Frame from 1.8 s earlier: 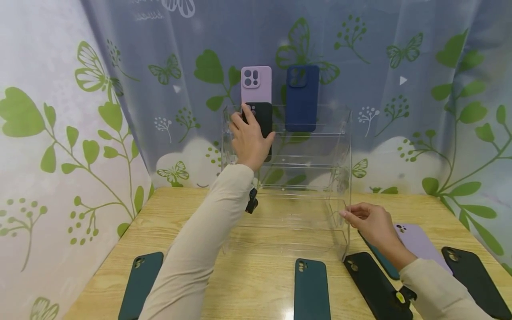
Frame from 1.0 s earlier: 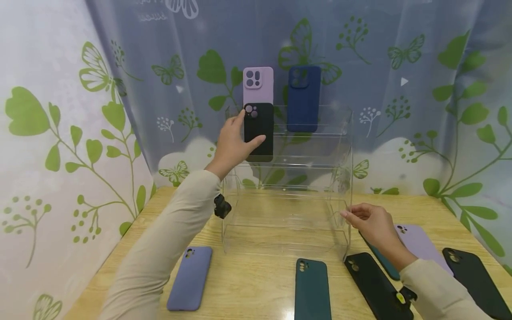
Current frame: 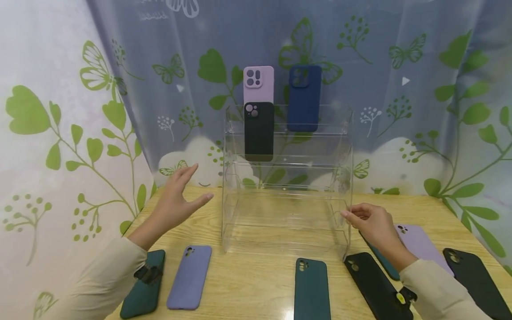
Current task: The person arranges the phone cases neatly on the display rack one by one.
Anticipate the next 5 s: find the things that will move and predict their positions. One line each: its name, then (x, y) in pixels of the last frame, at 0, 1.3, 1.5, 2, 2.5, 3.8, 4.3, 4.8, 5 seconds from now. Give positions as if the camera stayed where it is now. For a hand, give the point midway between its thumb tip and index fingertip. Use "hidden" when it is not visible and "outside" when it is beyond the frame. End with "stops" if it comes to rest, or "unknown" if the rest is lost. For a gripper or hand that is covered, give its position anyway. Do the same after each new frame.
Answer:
dark teal phone case: (144, 286) (144, 284) (145, 283) (147, 279) (148, 278) (152, 201) (170, 178) (198, 158) (211, 149)
left hand: (208, 178) (160, 253) (162, 255) (169, 255) (170, 253) (168, 179) (184, 157) (210, 139) (221, 130)

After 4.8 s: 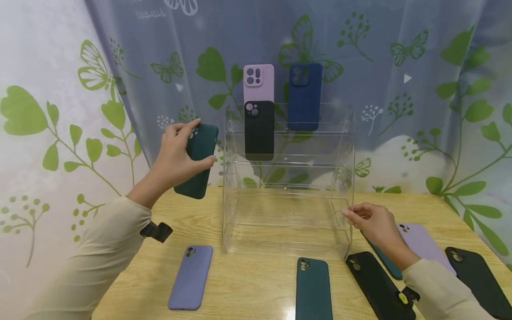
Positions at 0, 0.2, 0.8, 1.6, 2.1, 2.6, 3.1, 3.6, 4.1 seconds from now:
dark teal phone case: (197, 161) (211, 151) (253, 133) (300, 122) (304, 125) (305, 129) stops
left hand: (210, 139) (221, 130) (258, 113) (300, 104) (304, 110) (307, 118) (307, 127) stops

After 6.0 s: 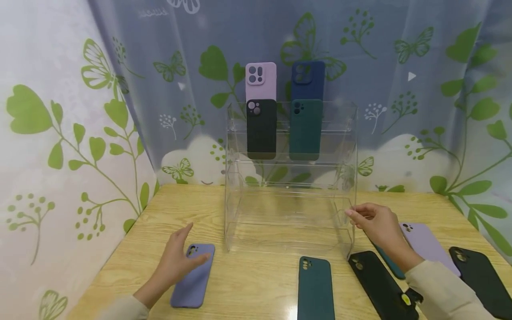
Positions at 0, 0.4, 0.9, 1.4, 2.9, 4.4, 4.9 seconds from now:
periwinkle phone case: (194, 276) (193, 276) (195, 275) (194, 268) (221, 172) (262, 156) (261, 161)
left hand: (205, 234) (207, 252) (209, 253) (204, 244) (225, 154) (265, 142) (265, 145)

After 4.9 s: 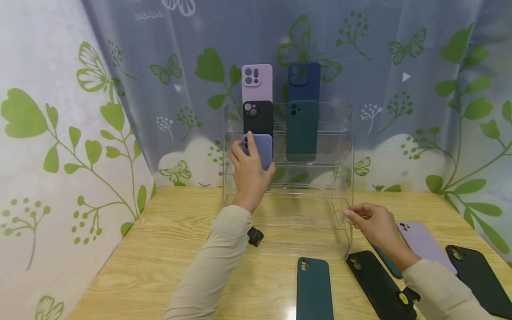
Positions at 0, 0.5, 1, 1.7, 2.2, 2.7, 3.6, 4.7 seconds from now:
left hand: (262, 146) (263, 147) (263, 147) (241, 147) (227, 181) (231, 194) stops
right hand: (341, 207) (340, 207) (340, 207) (340, 207) (340, 207) (340, 208) (340, 236) (298, 279)

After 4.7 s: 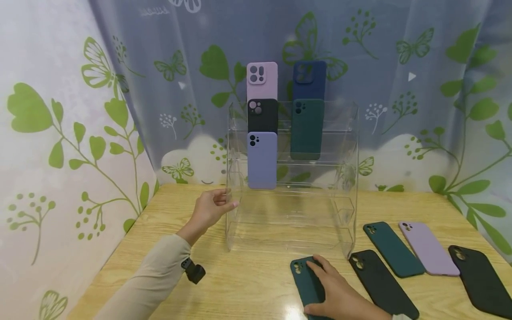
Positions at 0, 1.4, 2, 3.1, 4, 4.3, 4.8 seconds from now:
dark teal phone case: (312, 290) (318, 285) (308, 222) (311, 159) (306, 161) stops
right hand: (301, 277) (296, 258) (302, 198) (311, 144) (303, 152) stops

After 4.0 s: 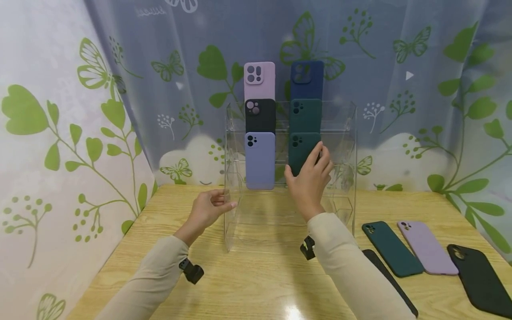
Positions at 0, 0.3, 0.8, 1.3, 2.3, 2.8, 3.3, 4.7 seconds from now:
black phone case: (390, 280) (390, 280) (390, 280) (390, 280) (390, 280) (383, 291) (386, 294) (354, 284)
right hand: (301, 152) (301, 153) (302, 155) (305, 165) (354, 240) (355, 259) (357, 263) (331, 241)

